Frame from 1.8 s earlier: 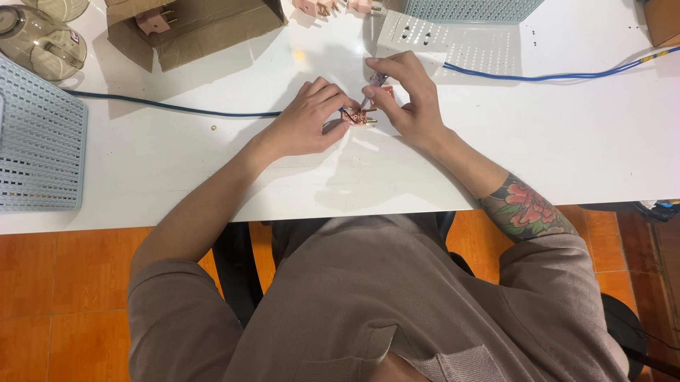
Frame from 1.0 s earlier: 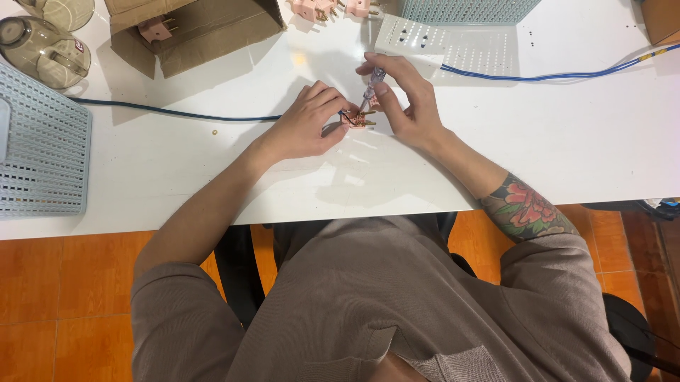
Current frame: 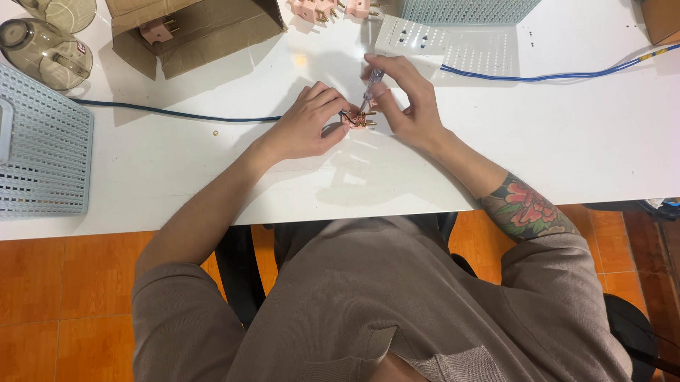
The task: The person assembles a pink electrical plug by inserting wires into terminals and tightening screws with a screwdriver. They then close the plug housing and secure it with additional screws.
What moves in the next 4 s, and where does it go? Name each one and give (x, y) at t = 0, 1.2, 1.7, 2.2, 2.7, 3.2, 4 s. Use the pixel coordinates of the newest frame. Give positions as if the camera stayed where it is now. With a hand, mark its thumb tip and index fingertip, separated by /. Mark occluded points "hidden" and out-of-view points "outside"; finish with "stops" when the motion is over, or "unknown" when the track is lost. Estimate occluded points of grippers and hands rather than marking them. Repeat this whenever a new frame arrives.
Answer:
clear-handled tester screwdriver: (371, 89) (386, 71) (388, 62) (382, 69) stops
right hand: (376, 83)/(366, 60) (391, 70)/(398, 56) (405, 72)/(399, 67) (404, 85)/(388, 71) (375, 109)/(373, 98) (367, 129)/(370, 117) (369, 126)/(371, 118)

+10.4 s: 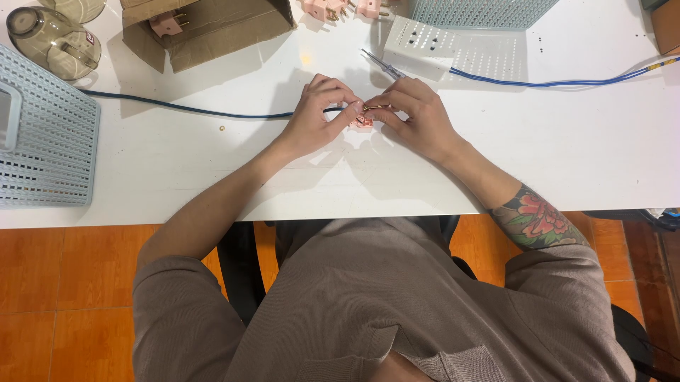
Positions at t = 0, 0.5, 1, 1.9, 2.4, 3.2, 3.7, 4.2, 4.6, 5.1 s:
left hand: (359, 106)/(363, 113) (360, 106)/(361, 111) (367, 112)/(364, 114) (362, 108)/(364, 113) (361, 108)/(360, 116) (361, 110)/(361, 118) (359, 127)/(359, 122) (357, 126)/(357, 123) (358, 124)/(356, 123) (361, 120)/(359, 117)
right hand: (367, 112)/(369, 104) (367, 112)/(368, 106) (366, 113)/(369, 105) (366, 112)/(368, 105) (366, 114)/(368, 106) (369, 113)/(369, 106) (374, 113)/(376, 107) (374, 119)/(377, 115) stops

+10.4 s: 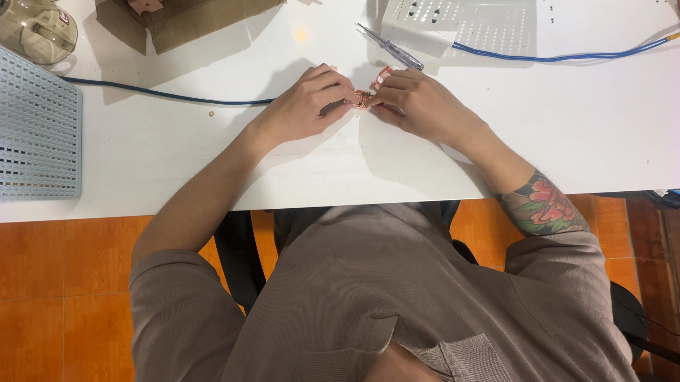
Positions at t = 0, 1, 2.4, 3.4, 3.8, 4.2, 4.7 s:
right hand: (371, 109)/(367, 105) (372, 107)/(370, 100) (357, 106)/(367, 96) (362, 104)/(367, 97) (360, 106)/(367, 96) (364, 104)/(371, 97) (365, 103)/(372, 98)

